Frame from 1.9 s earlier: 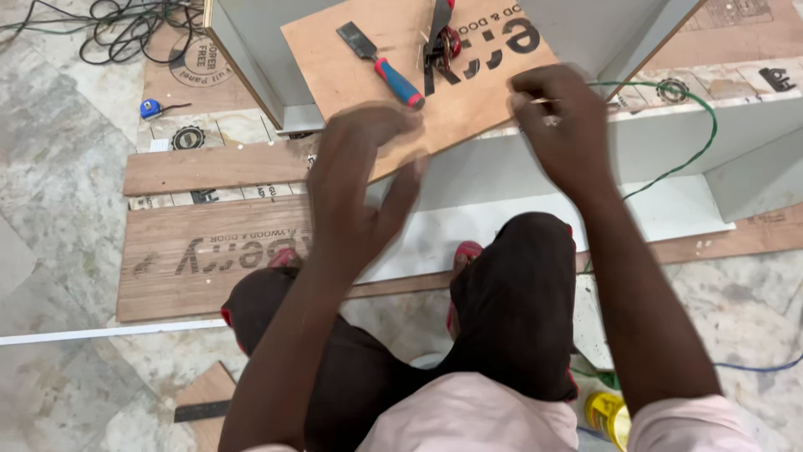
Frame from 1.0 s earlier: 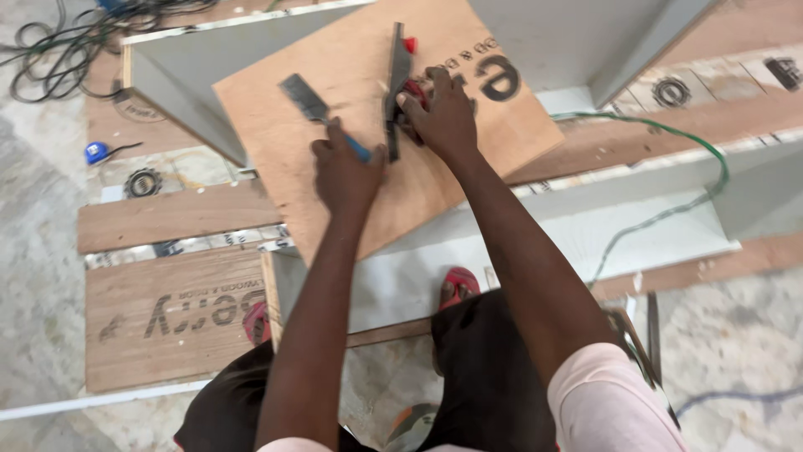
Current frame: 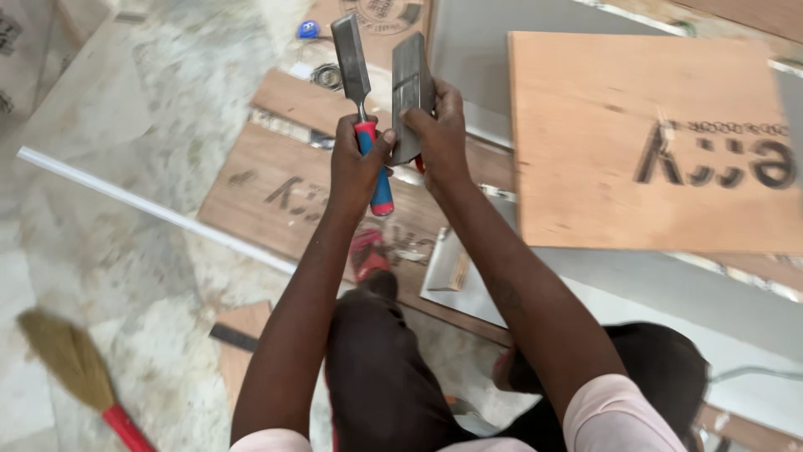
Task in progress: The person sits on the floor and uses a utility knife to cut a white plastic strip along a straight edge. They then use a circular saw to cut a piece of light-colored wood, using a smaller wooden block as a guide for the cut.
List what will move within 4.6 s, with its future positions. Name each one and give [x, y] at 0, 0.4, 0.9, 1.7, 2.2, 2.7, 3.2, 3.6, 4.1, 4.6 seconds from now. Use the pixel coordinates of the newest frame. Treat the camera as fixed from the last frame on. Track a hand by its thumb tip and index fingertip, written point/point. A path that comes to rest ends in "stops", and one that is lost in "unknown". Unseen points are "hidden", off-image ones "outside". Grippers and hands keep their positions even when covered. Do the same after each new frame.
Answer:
chisel with blue and red handle: [364, 119] [290, 227] [296, 255] [302, 248] stops
small red and black hand plane: [410, 98] [310, 210] [316, 233] stops
large plywood board with black lettering: [655, 143] [655, 143] [655, 143] [655, 143] [624, 186] [625, 180] [598, 197] [578, 232] [548, 222] [470, 259]
left hand: [390, 135]/[375, 124] [313, 231]/[299, 225] [313, 259]/[301, 255] [323, 208]/[319, 204] [508, 157]/[491, 162] [524, 150]/[521, 144] [476, 159]/[476, 154] [459, 193]/[446, 195] [360, 196]/[361, 179] [262, 288]/[264, 293]
right hand: [410, 114]/[427, 83] [306, 214]/[321, 200] [315, 212]/[328, 200] [383, 185]/[381, 152] [796, 246]/outside [784, 219]/[783, 239] [763, 260]/[762, 271] [725, 305]/[722, 313] [506, 243]/[506, 216] [403, 211]/[401, 200]

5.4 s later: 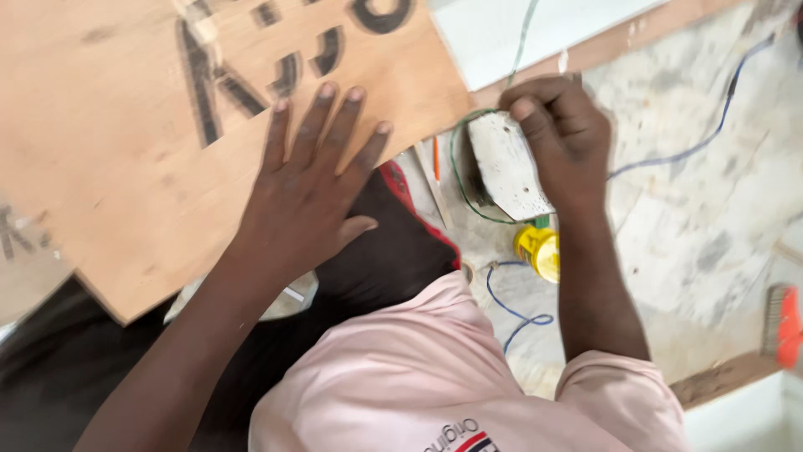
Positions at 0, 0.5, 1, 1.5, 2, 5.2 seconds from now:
large plywood board with black lettering: [201, 113] [182, 95] [204, 111] [253, 36] stops
short white plastic strip: [433, 188] [487, 97] [526, 30] [360, 64] [318, 81] [240, 55]
small plywood piece with white spot: [166, 368] [166, 368] [166, 368] [166, 368] [166, 368] [194, 387]
left hand: [374, 228]/[382, 125] [390, 187]/[378, 110] [378, 211]/[371, 133] [324, 216]/[343, 172] [283, 182]/[271, 146] [195, 418]/[188, 437]
right hand: [510, 106]/[508, 103] [407, 158]/[417, 144] [509, 101]/[516, 92] [366, 82]/[350, 62] [411, 45]/outside [237, 84]/[221, 70]

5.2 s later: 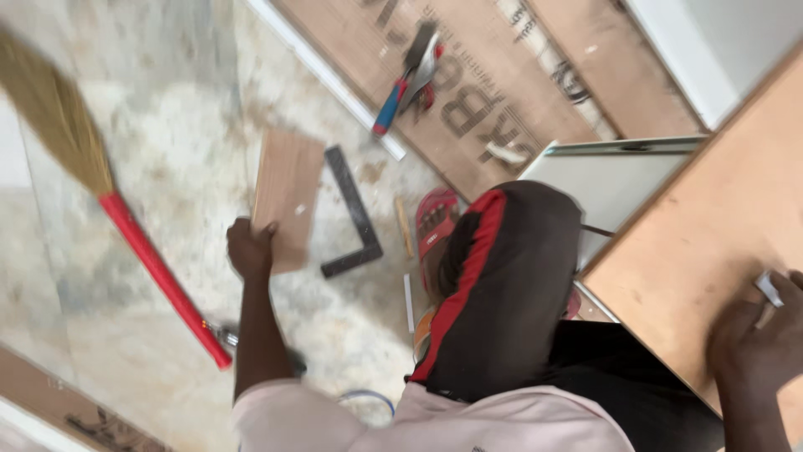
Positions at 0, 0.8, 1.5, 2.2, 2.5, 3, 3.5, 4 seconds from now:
short white plastic strip: [768, 289] outside outside outside outside outside outside outside
small plywood piece with white spot: [287, 198] outside outside [798, 296] [796, 288] [787, 278] [773, 275] [763, 264]
left hand: [276, 226]/[253, 227] outside outside [792, 351]/outside [791, 348]/outside [793, 337]/outside [794, 338]/outside outside
right hand: [759, 307]/[773, 298] outside [785, 428]/outside [791, 422]/outside outside [761, 445]/outside [758, 443]/outside outside

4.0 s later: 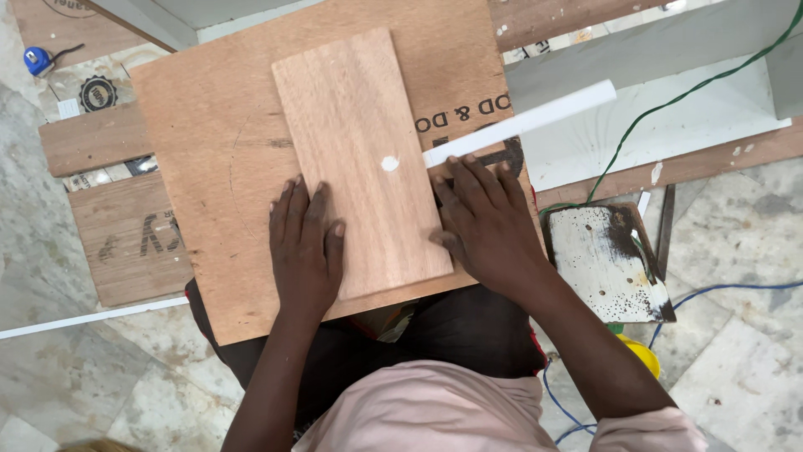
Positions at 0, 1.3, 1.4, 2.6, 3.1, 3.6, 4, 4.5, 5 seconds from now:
chisel with blue and red handle: [203, 259] [203, 259] [203, 259] [203, 259] [203, 259] [203, 259] [256, 262] [165, 283] [667, 238]
short white plastic strip: [470, 143] [455, 138] [458, 141] hidden hidden [447, 147] [480, 177] [447, 187] [453, 197]
small plywood piece with white spot: [364, 164] [359, 114] [337, 109] [348, 111] stops
left hand: [339, 223]/[322, 189] [436, 241]/[436, 187] [406, 235]/[398, 188] [128, 322]/[118, 322] [334, 354]/[325, 341] [261, 294]/[252, 290] [273, 285]/[252, 290] [199, 324]/[194, 322] [509, 309]/[490, 241]
right hand: [435, 238]/[441, 180] [454, 152]/[459, 130] [458, 153]/[468, 132] unknown

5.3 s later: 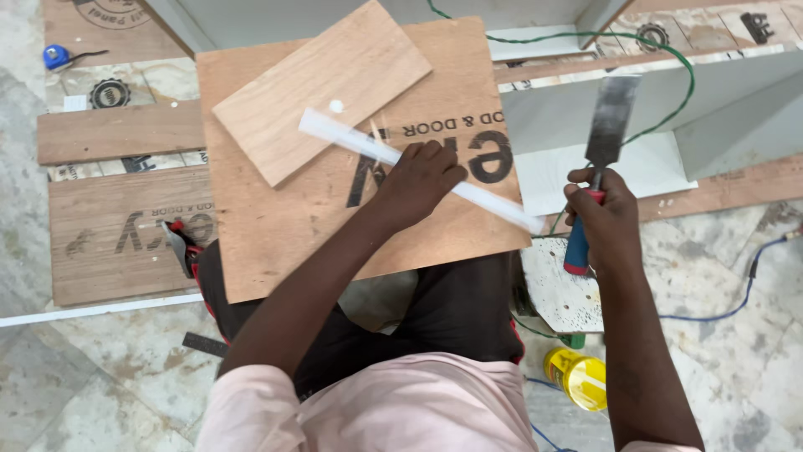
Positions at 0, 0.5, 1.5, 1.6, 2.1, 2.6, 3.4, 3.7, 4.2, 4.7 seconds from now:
chisel with blue and red handle: [596, 180] [545, 227] [499, 231] [492, 225] [485, 211] [482, 216] [482, 216] [481, 224] [480, 220] [482, 217]
short white plastic strip: [420, 171] [472, 162] [454, 153] [454, 153] [456, 145] [457, 144] [456, 143] [460, 153] stops
left hand: [450, 188]/[455, 180] [445, 199]/[462, 185] [461, 235]/[451, 180] [464, 235]/[450, 177] [470, 235]/[462, 188] [468, 233]/[459, 194] stops
right hand: [570, 188]/[574, 178] [537, 232]/[562, 191] [501, 219]/[506, 193] [493, 214]/[504, 176] [482, 204]/[477, 170] [477, 206]/[473, 171] [474, 210]/[471, 175] [475, 209]/[472, 174] [472, 206]/[470, 172] [474, 200]/[472, 169]

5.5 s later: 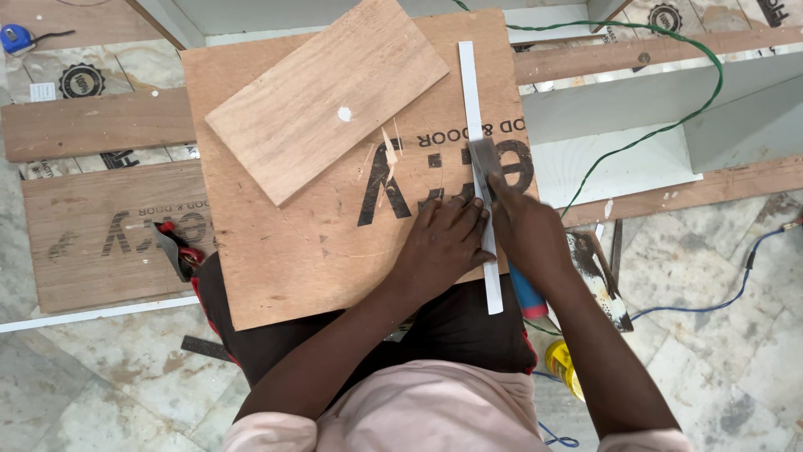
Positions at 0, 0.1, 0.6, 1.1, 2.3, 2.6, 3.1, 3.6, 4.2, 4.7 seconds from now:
chisel with blue and red handle: [506, 229] [506, 240] [505, 229] [507, 241] [510, 236] [510, 235] [500, 168] [503, 170] [502, 182] [500, 165]
right hand: [495, 209]/[494, 175] [495, 217]/[494, 182] [495, 207]/[493, 173] [496, 219]/[493, 185] [496, 220]/[495, 183] [498, 219]/[496, 181] [492, 152]/[491, 119] [493, 151]/[490, 118] [494, 155]/[492, 124] [492, 139]/[488, 106]

